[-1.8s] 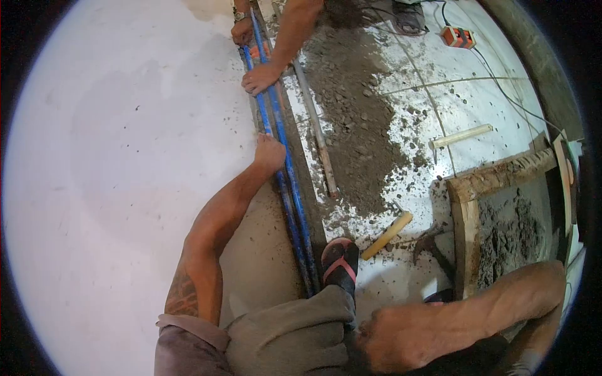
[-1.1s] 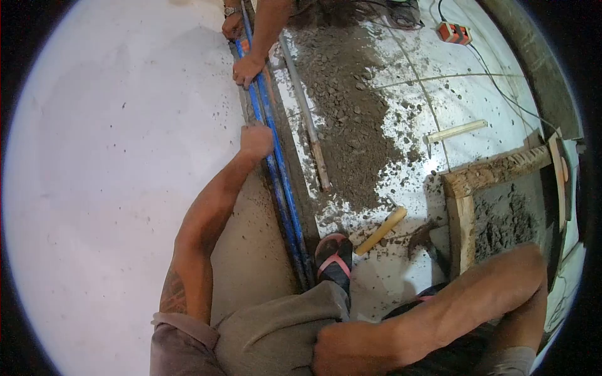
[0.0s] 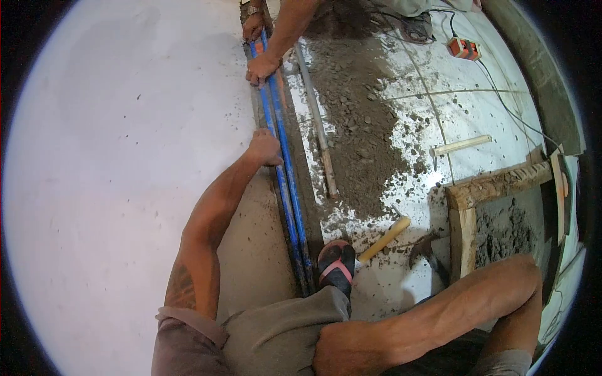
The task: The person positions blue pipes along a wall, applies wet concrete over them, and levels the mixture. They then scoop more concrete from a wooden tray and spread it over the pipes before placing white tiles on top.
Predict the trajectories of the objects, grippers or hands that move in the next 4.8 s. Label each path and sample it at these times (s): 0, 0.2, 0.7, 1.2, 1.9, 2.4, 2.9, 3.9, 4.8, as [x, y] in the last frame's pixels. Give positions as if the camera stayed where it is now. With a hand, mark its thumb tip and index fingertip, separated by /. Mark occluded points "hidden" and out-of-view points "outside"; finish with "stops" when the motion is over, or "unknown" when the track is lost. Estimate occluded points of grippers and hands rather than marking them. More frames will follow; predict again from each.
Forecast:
blue pipe: [278, 165] [278, 166] [278, 169] [278, 168] [280, 167] [279, 168] [279, 170] [282, 162] [338, 164]
left hand: [279, 162]/[269, 147] [276, 165]/[270, 150] [276, 166]/[270, 149] [276, 165]/[269, 149] [277, 166]/[267, 147] [275, 165]/[268, 149] [275, 164]/[268, 148] [277, 163]/[281, 145] [353, 150]/[346, 135]
right hand: [351, 365]/[354, 359] [349, 370]/[350, 365] [356, 375]/[355, 368] [348, 372]/[351, 366] [344, 372]/[349, 366] outside/[351, 375] [349, 365]/[354, 361] [307, 350]/[307, 339] [557, 272]/[558, 268]

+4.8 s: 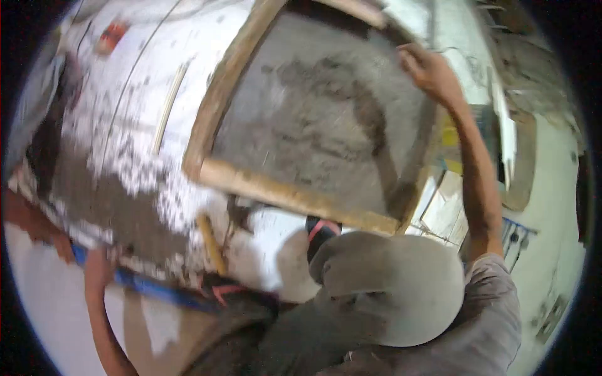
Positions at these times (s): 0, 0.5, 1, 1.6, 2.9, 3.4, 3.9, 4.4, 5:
blue pipe: [120, 276] [112, 288] stops
left hand: [118, 248]/[108, 244] [223, 258]/[215, 246] [204, 225]/[198, 212] [155, 206]/[146, 195] [180, 270]/[179, 264] [111, 299]/[112, 293] unknown
right hand: [404, 56]/[403, 49] [334, 175]/[330, 167] [341, 145]/[336, 138] [389, 107]/[378, 100] [245, 58]/[254, 60] [123, 140]/[139, 127] [87, 270]/[71, 252] [110, 117]/[122, 113] [128, 110]/[139, 105]

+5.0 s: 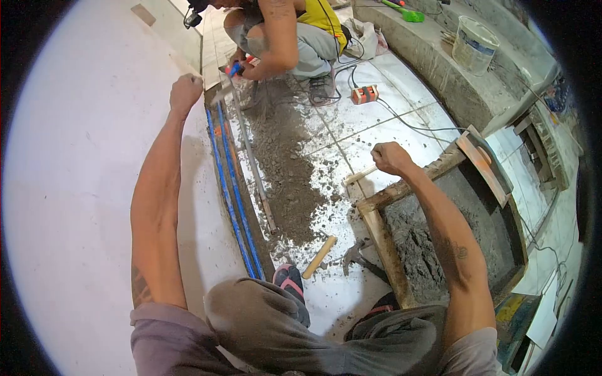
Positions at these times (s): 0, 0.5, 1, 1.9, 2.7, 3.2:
blue-handled trowel: [226, 83] [226, 83] [226, 83] [325, 198] [326, 190] [328, 189]
left hand: [198, 79]/[194, 82] [252, 111]/[274, 103] [292, 179]/[310, 164] [329, 198]/[331, 192] [327, 198]/[325, 197] [328, 199]/[325, 197]
right hand: [374, 153]/[377, 156] [387, 134]/[392, 142] [494, 134]/[489, 141] [528, 348]/[523, 348] [524, 348]/[518, 349] [517, 348]/[513, 349]

